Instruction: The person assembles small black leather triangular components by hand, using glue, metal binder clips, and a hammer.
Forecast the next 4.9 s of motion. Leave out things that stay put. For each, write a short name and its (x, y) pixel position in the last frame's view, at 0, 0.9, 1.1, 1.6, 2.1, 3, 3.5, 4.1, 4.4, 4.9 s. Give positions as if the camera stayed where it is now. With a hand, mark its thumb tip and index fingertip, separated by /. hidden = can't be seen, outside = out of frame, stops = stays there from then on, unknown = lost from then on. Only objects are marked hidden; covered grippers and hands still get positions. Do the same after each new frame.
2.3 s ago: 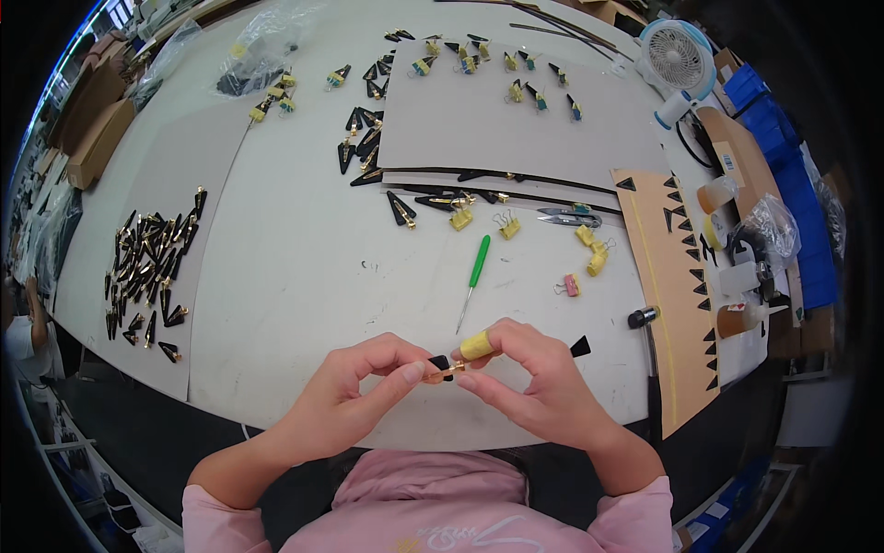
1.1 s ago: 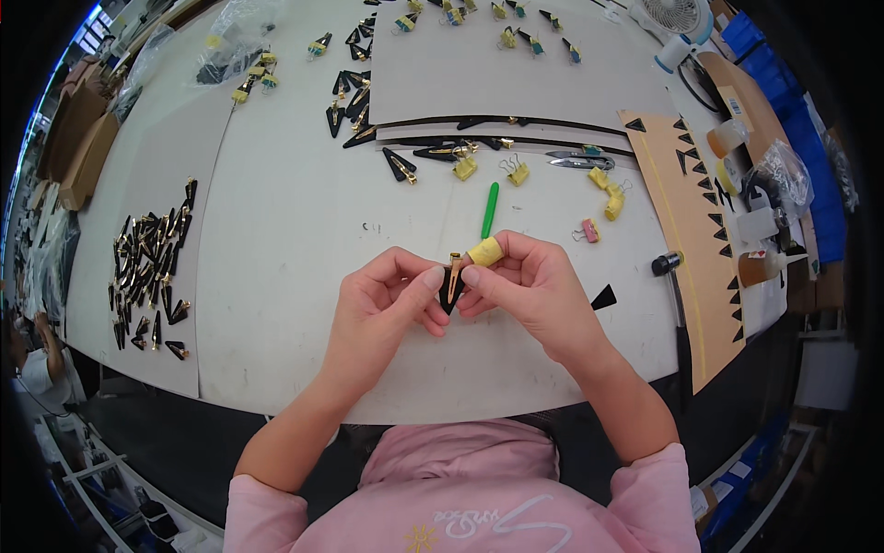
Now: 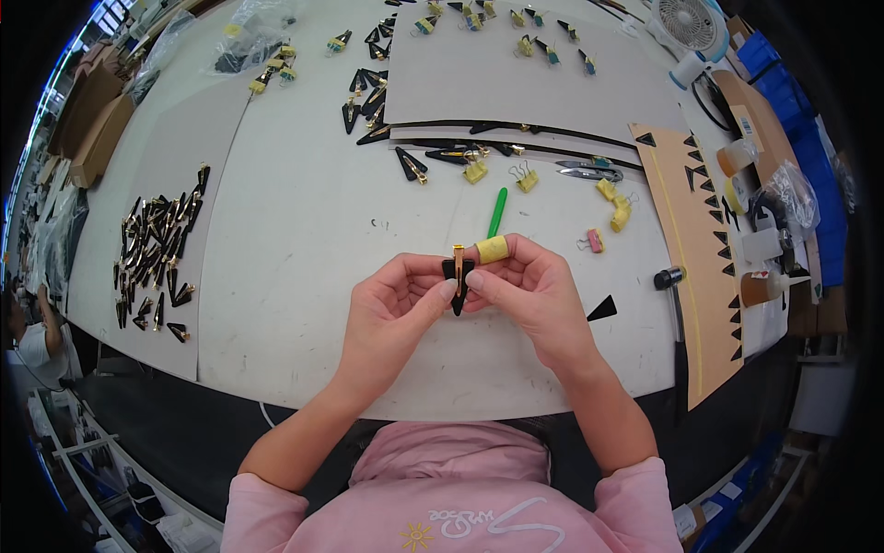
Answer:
black leather triangle with gold clasp: (457, 279) (485, 311) (481, 305) (480, 297) (473, 297) (478, 254) (477, 266) (468, 251) (478, 259) (480, 274)
left hand: (453, 287)/(453, 267) (473, 303)/(474, 299) (467, 296)/(469, 295) (468, 301)/(475, 291) (466, 303)/(469, 293) (470, 254)/(473, 249) (464, 255)/(466, 255) (455, 247)/(455, 251) (455, 260)/(463, 245) (463, 274)/(470, 275)
right hand: (473, 274)/(466, 254) (501, 301)/(492, 287) (492, 285)/(484, 277) (489, 302)/(486, 276) (488, 296)/(488, 278) (492, 245)/(485, 236) (484, 248)/(485, 247) (475, 262)/(477, 252) (486, 266)/(486, 250) (488, 258)/(485, 257)

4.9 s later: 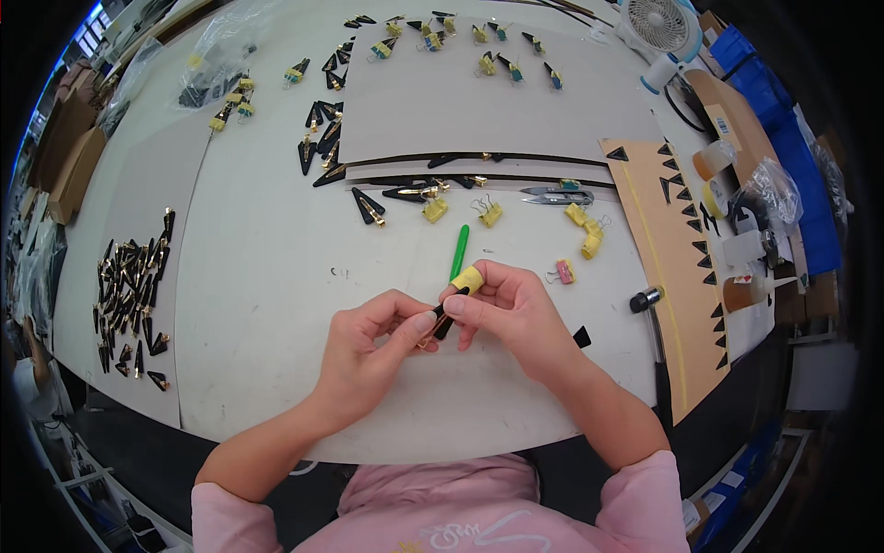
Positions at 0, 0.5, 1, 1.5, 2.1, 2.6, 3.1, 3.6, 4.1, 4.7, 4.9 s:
black leather triangle with gold clasp: (443, 318) (420, 438) (403, 443) (412, 440) (414, 443) (419, 441) (418, 443) (423, 429) (424, 428) stops
small mallet hammer: (653, 322) (653, 322) (657, 307) (568, 389) (438, 423) (455, 401) (450, 408) (441, 448) (426, 457) (438, 456) (422, 454)
left hand: (426, 319)/(435, 318) (420, 466)/(431, 452) (403, 471)/(415, 461) (408, 470)/(420, 464) (412, 471)/(424, 466) (415, 472)/(427, 466) (416, 471)/(431, 466) (417, 468)/(432, 463) stops
right hand: (450, 303)/(448, 300) (436, 426)/(431, 409) (658, 327)/(667, 318) (570, 415)/(567, 399) (472, 442)/(464, 430) (471, 435)/(466, 424) (468, 435)/(466, 433) (460, 460)/(440, 447) (468, 466)/(426, 449) (459, 466)/(428, 447) (457, 462)/(431, 442)

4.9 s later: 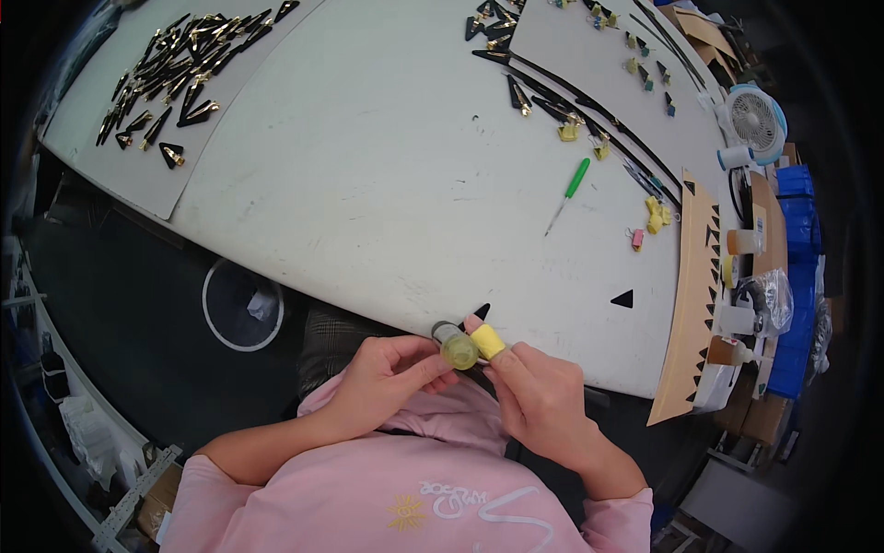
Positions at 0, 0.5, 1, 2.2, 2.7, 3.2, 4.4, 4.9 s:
black leather triangle with gold clasp: (477, 317) (445, 346) (453, 330) (404, 332) (406, 332) (404, 329) (408, 331) (411, 329)
small mallet hammer: (461, 350) (466, 331) (518, 304) (436, 314) (419, 303) (451, 319) (458, 347) (461, 335)
left hand: (448, 361)/(457, 362) (440, 360)/(450, 358) (431, 356)/(443, 359) (402, 342)/(408, 344) (407, 339)/(412, 346) stops
right hand: (493, 371)/(485, 337) (500, 360)/(495, 314) (537, 339)/(539, 316) (466, 347)/(459, 317) (447, 349)/(441, 317) (465, 357)/(461, 327) (476, 377)/(478, 326) (476, 370)/(473, 315)

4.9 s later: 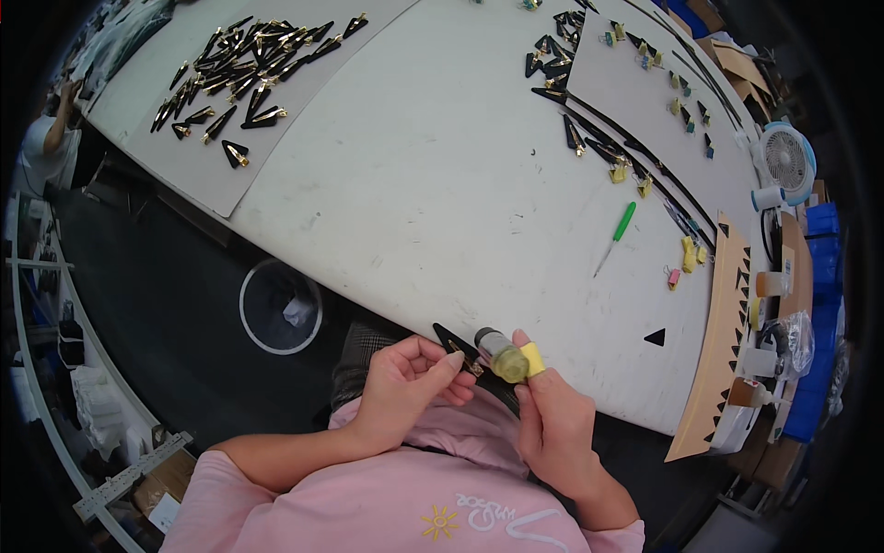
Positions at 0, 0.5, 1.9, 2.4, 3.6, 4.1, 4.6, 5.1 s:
black leather triangle with gold clasp: (459, 350) (459, 351) (556, 217) (562, 224) (580, 242) stops
small mallet hammer: (504, 359) (484, 339) hidden (707, 334) stops
metal thread snips: (685, 224) (685, 224) (685, 224) (669, 225) (596, 262) (590, 263) (588, 261) (602, 258)
left hand: (455, 355)/(455, 366) (456, 358)/(457, 366) (568, 233)/(569, 227) (570, 227)/(568, 225) (580, 229)/(588, 239) stops
right hand: (515, 393)/(520, 341) (499, 373)/(491, 335) (722, 264)/(719, 245) (678, 239)/(680, 220) (589, 273)/(604, 251) (588, 274)/(603, 260) (589, 272)/(600, 259) (594, 270)/(607, 254)

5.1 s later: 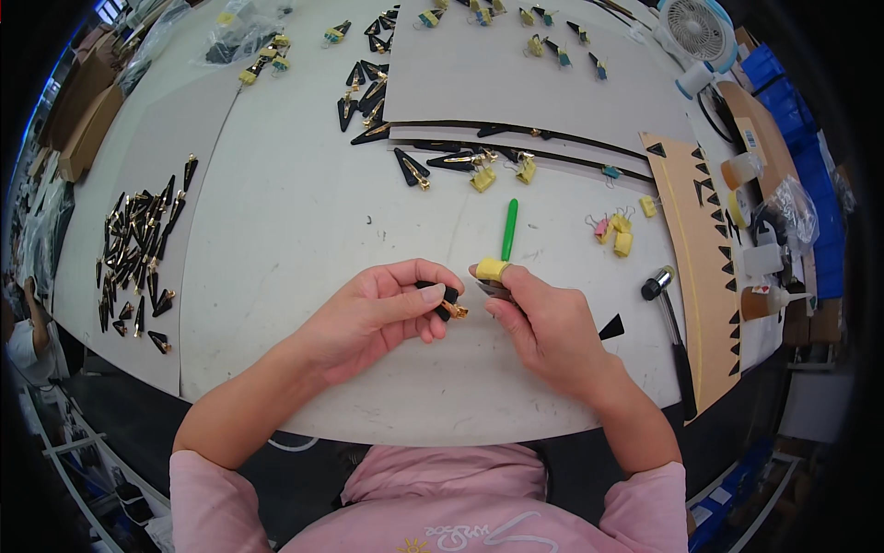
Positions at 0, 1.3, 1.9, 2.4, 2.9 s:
metal thread snips: (495, 289) (474, 299) (493, 285) (472, 297) (546, 260)
right hand: (488, 309)/(495, 285) (474, 316)/(482, 295) (485, 306)/(493, 287) (475, 316)/(481, 295) (526, 271)/(534, 250)

